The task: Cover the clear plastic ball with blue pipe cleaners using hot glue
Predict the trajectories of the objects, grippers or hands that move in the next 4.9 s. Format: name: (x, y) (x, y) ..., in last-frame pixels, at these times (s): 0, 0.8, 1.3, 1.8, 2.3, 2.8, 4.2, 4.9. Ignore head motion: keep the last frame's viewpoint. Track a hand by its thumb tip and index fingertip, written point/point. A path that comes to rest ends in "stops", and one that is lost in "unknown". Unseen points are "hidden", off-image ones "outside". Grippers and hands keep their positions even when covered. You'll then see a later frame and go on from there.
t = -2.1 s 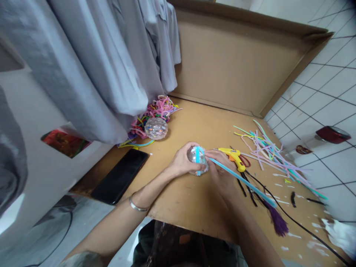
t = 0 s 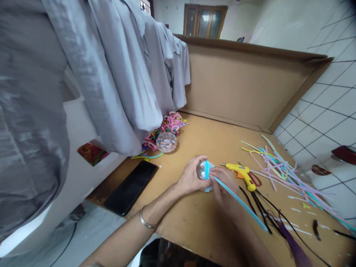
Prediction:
long blue pipe cleaner: (239, 200) (237, 202) (241, 201) (237, 204) (236, 205) (235, 207) stops
left hand: (210, 182)/(207, 159) (211, 182)/(208, 164) (211, 182)/(208, 164) (210, 182)/(210, 166) (210, 183)/(210, 169) (210, 182)/(211, 166) (211, 182)/(210, 167) (212, 184)/(212, 169)

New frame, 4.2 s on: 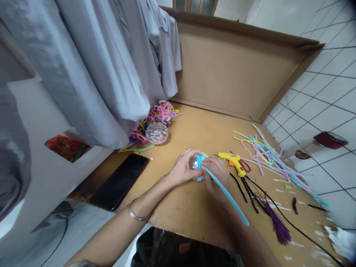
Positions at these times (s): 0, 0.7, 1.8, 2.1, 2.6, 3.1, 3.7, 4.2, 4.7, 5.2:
clear plastic ball with blue strips: (197, 165) (198, 165) (198, 165) (201, 169) (201, 172) (201, 171) (201, 170) (201, 170) (204, 170) (204, 158)
long blue pipe cleaner: (227, 193) (228, 194) (213, 191) (199, 212) (196, 215) (195, 213) (195, 215) (198, 210) (200, 211) (204, 190)
left hand: (203, 171)/(202, 156) (205, 172)/(205, 158) (203, 175)/(201, 156) (205, 183)/(205, 164) (204, 185)/(205, 165) (205, 184)/(205, 164) (204, 186)/(204, 165) (204, 186)/(205, 164) (205, 185)/(207, 167) (205, 171)/(206, 156)
right hand: (204, 167)/(198, 167) (204, 168)/(199, 167) (208, 163)/(210, 154) (217, 158)/(210, 157) (211, 160)/(202, 160) (210, 161)/(202, 163) (212, 156)/(202, 157) (214, 155)/(204, 158) (221, 153)/(203, 157) (224, 139)/(205, 141)

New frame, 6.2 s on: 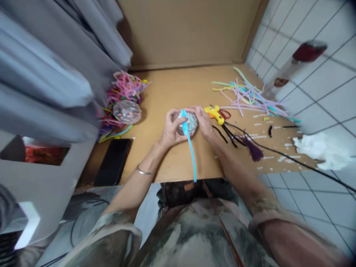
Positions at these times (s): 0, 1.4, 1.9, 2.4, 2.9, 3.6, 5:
long blue pipe cleaner: (191, 150) (186, 152) (189, 153) (188, 156) (189, 157) (190, 156) (193, 157)
right hand: (198, 108)/(185, 113) (190, 105)/(180, 111) (192, 105)/(181, 112) (192, 107)/(182, 114) (194, 106)/(184, 113) (192, 105)/(184, 112) (192, 104)/(185, 112)

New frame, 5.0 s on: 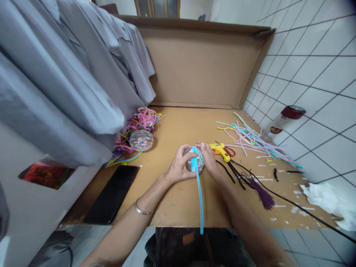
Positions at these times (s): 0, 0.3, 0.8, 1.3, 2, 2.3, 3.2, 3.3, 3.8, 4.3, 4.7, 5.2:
yellow hot glue gun: (221, 151) (221, 151) (221, 151) (221, 151) (215, 148) (210, 146) (221, 146) (223, 147) (230, 148) (229, 146) (226, 145) (225, 144)
right hand: (203, 141)/(194, 147) (203, 143)/(192, 147) (204, 142)/(193, 147) (206, 143)/(199, 144) (220, 154)/(221, 146) (217, 153)/(215, 145) (222, 150)/(227, 145) (225, 151)/(230, 145) (233, 155)/(235, 148) (234, 153)/(233, 145) (230, 150)/(231, 144) (227, 149)/(226, 138)

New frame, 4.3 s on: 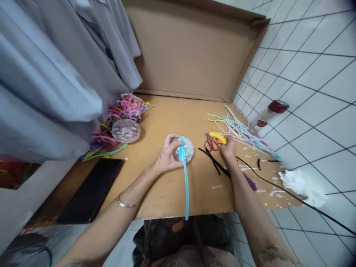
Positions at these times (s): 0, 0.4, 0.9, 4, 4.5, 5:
long blue pipe cleaner: (187, 183) (186, 183) (187, 183) (189, 187) (187, 187) (173, 153)
left hand: (188, 161)/(186, 146) (188, 161)/(186, 146) (188, 161)/(186, 146) (188, 162)/(188, 152) (187, 163)/(187, 150) (184, 154)/(179, 139)
right hand: (223, 145)/(223, 137) (219, 142)/(220, 136) (217, 140)/(216, 130) unknown

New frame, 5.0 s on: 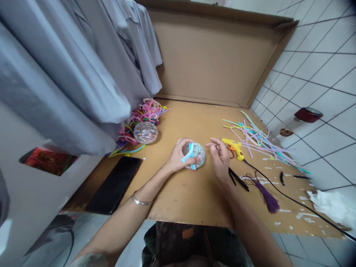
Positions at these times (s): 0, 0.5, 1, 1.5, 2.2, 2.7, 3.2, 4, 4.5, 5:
clear plastic ball with blue strips: (194, 156) (195, 157) (195, 156) (199, 150) (197, 148) (200, 142) (200, 144) (203, 144) stops
long blue pipe cleaner: (187, 157) (224, 159) (225, 153) (226, 141) (224, 126) (226, 123) (202, 145) (205, 147) (201, 141) (198, 136)
left hand: (198, 159)/(194, 144) (200, 163)/(198, 147) (202, 162)/(196, 145) (204, 155)/(201, 140) (203, 158)/(199, 137) (203, 149)/(202, 131) (204, 152)/(202, 134) (207, 153)/(204, 135) (205, 150)/(202, 134) (205, 147)/(202, 131)
right hand: (212, 147)/(210, 140) (202, 153)/(196, 151) (207, 149)/(200, 149) (206, 142)/(204, 142) (205, 136)/(203, 137) (207, 130)/(206, 132) (211, 138)/(207, 134) (233, 145)/(238, 143) (230, 146)/(237, 145) (234, 147)/(235, 141)

